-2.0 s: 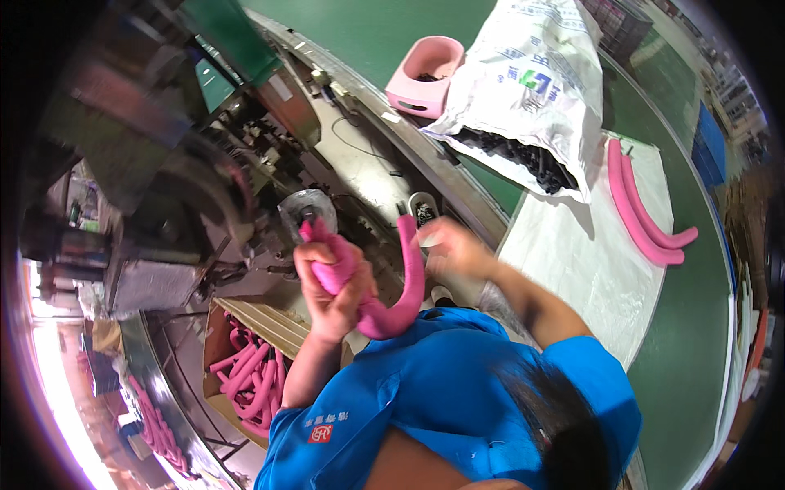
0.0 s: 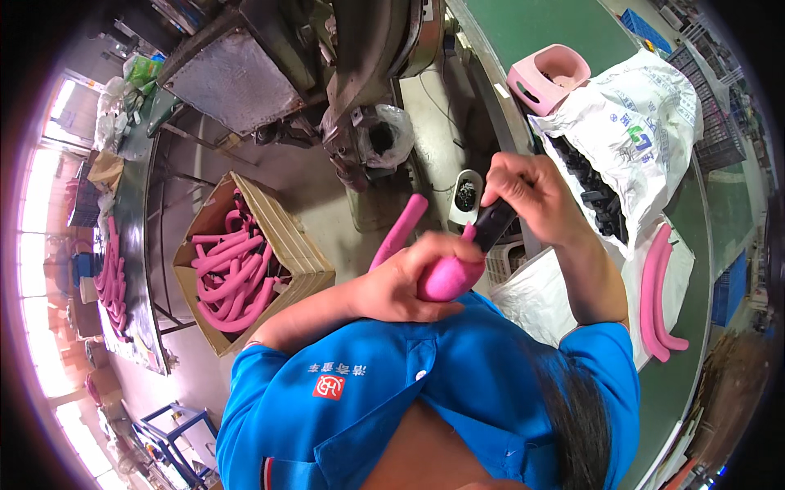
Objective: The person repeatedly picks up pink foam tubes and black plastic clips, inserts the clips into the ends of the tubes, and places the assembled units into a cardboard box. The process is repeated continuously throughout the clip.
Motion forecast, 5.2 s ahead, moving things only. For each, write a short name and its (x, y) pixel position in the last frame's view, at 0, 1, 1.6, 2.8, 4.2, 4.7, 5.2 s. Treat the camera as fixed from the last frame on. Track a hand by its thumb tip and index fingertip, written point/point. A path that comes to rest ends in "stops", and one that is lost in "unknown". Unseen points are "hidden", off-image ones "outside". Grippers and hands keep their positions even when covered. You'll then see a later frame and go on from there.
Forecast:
curved pink foam tube: (442, 282) (433, 265) (434, 251) (454, 262) (378, 233) (339, 197) (326, 177)
black plastic clip: (493, 223) (528, 160) (509, 131) (501, 107) (409, 179) (363, 160) (350, 141)
left hand: (455, 311)/(470, 261) (423, 302)/(422, 280) (442, 292)/(440, 273) (490, 196)/(477, 143) (390, 254)/(395, 217) (340, 220)/(338, 196) (329, 196)/(328, 180)
right hand: (490, 176)/(496, 202) (523, 154)/(515, 158) (448, 211)/(477, 168) (447, 250)/(442, 231) (434, 165)/(422, 178) (367, 136)/(380, 152) (353, 118)/(357, 106)

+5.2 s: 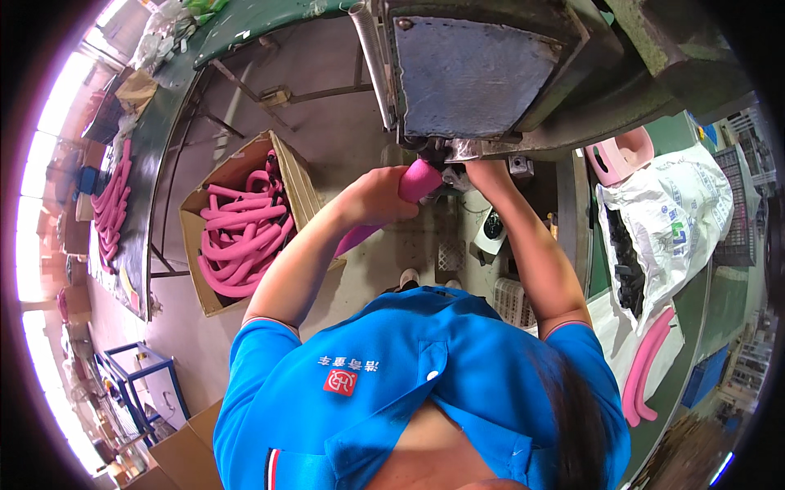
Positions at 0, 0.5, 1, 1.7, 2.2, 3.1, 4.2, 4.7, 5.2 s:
curved pink foam tube: (411, 186) (417, 185) (390, 215) (393, 215) (387, 214) (190, 273) hidden hidden hidden
curved pink foam tube: (635, 370) (635, 370) (635, 370) (635, 370) (635, 370) (635, 370) (625, 351) (607, 368) (505, 326)
black plastic clip: (444, 157) (440, 160) (438, 165) (447, 160) (444, 157) (255, 207) hidden hidden hidden
left hand: (411, 208)/(409, 188) (412, 203)/(413, 183) (387, 240)/(384, 208) (389, 237)/(382, 212) (384, 235)/(379, 212) (242, 258)/(228, 224) (546, 332)/(560, 311) (497, 364)/(542, 294) (472, 322)/(473, 284)
right hand: (453, 134)/(456, 120) (458, 146)/(457, 129) (466, 149)/(467, 147) (461, 143)/(474, 132) (464, 151)/(463, 149) (506, 191)/(504, 193) (597, 347)/(604, 348) (614, 267)/(617, 262) (589, 266)/(575, 268)

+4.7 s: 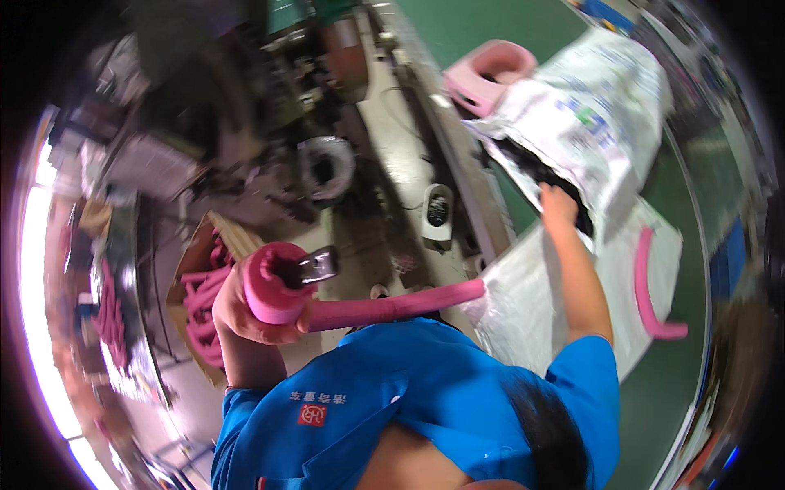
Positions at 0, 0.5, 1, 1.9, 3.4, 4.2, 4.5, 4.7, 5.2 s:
curved pink foam tube: (331, 315) (275, 304) (234, 294) (217, 236) (221, 280) (204, 291) (237, 294) (254, 299) (324, 288)
black plastic clip: hidden (394, 237) (359, 234) (293, 192) (313, 183) (299, 237) (345, 272) (361, 297) (209, 232)
left hand: (295, 339)/(318, 261) (333, 311)/(324, 277) (315, 306)/(308, 280) (273, 254)/(271, 227) (288, 245)/(287, 237) (270, 299)/(275, 271) (308, 312)/(310, 290) (335, 322)/(337, 300) (261, 261)/(255, 241)
right hand: (545, 195)/(546, 189) (414, 209)/(403, 219) (381, 215)/(367, 218) (296, 170)/(296, 159) (325, 155)/(342, 138) (297, 172)/(300, 179) (321, 215)/(312, 243) (344, 249)/(336, 281) (439, 234)/(452, 225)

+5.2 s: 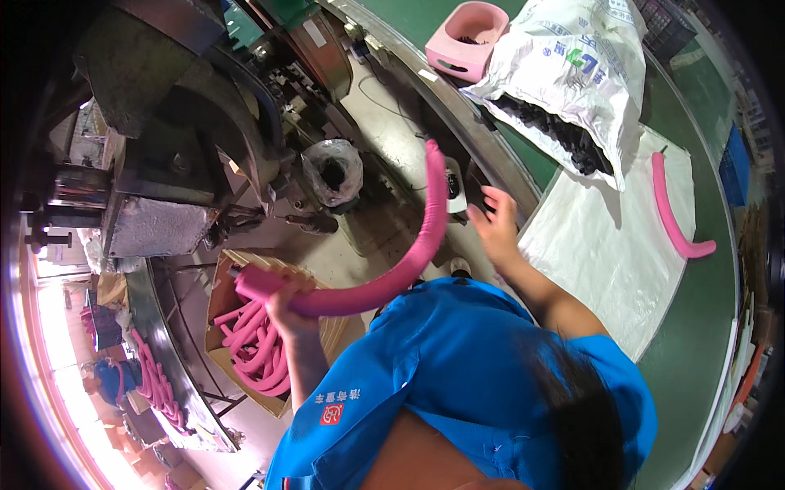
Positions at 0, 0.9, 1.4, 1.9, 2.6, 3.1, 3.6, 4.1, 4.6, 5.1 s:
curved pink foam tube: (374, 294) (453, 246) (434, 266) (417, 283) (431, 238) (424, 276) (410, 299) (395, 329) (327, 283) (321, 271)
black plastic clip: hidden hidden hidden hidden hidden hidden (477, 227) (429, 287) (317, 207) (310, 201)
left hand: (297, 284)/(285, 266) (487, 253)/(448, 168) (457, 254)/(425, 228) (406, 283)/(400, 211) (455, 265)/(447, 233) (442, 303)/(437, 257) (424, 322)/(422, 279) (401, 351)/(404, 317) (341, 298)/(333, 280) (335, 277)/(331, 272)
right hand: (469, 207)/(477, 195) (432, 306)/(425, 289) (426, 315)/(414, 293) (403, 297)/(412, 240) (527, 156)/(533, 149) (555, 146)/(559, 140) (473, 257)/(446, 215) (424, 299)/(412, 280) (308, 176)/(323, 176) (312, 165)/(313, 151)

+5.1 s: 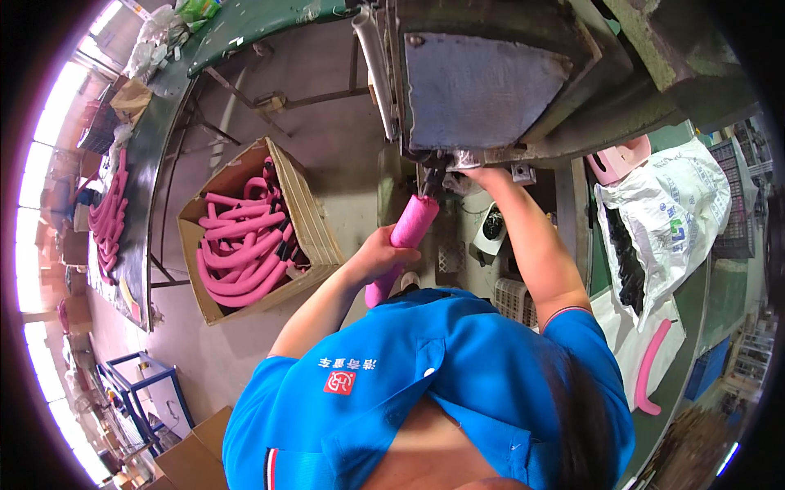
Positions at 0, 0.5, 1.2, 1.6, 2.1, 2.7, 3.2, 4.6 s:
curved pink foam tube: (405, 239) (383, 243) (379, 235) (348, 266) (365, 278) (378, 285) (269, 290) hidden
curved pink foam tube: (645, 370) (645, 370) (645, 370) (645, 370) (645, 370) (645, 370) (645, 370) (627, 368)
black plastic clip: (437, 171) (441, 173) (443, 161) (411, 203) (436, 222) (489, 319) (365, 242) hidden
left hand: (417, 255)/(412, 246) (406, 252)/(401, 242) (402, 248)/(399, 237) (357, 289)/(359, 267) (370, 308)/(372, 286) (434, 329)/(437, 306) (329, 286)/(324, 266) (425, 283)/(429, 270)
right hand: (457, 141)/(459, 129) (447, 145)/(459, 134) (461, 151)/(469, 134) (453, 161)/(449, 159) (444, 164)/(445, 170) (496, 286)/(475, 303) (488, 247)/(474, 253) (623, 364)/(630, 359)

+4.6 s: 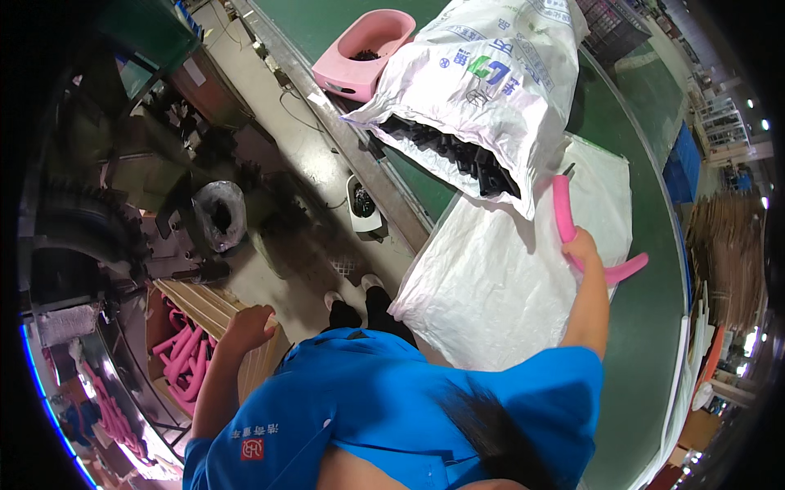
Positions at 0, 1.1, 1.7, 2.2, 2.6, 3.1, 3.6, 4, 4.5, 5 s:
curved pink foam tube: (574, 247) (180, 404) (152, 428) (144, 419) (166, 402) (114, 369) (149, 379) (148, 376) (155, 354) (149, 360)
black plastic clip: hidden (357, 200) (215, 334) (202, 330) (214, 343) (184, 260) (199, 252) (207, 242) (217, 231) (215, 225)
left hand: (273, 330)/(271, 316) (228, 399)/(211, 378) (218, 396)/(201, 385) (208, 389)/(195, 382) (230, 375)/(218, 369) (192, 307)/(183, 301) (204, 305)/(197, 297) (196, 276)/(196, 281) (229, 329)/(216, 307) (220, 331)/(211, 316)
right hand: (566, 246)/(573, 233) (368, 204)/(369, 192) (221, 336)/(207, 318) (198, 328)/(199, 315) (204, 326)/(208, 324) (181, 235)/(183, 225) (207, 220)/(199, 213) (213, 228)/(211, 220) (221, 203)/(225, 194) (223, 197)/(228, 181)

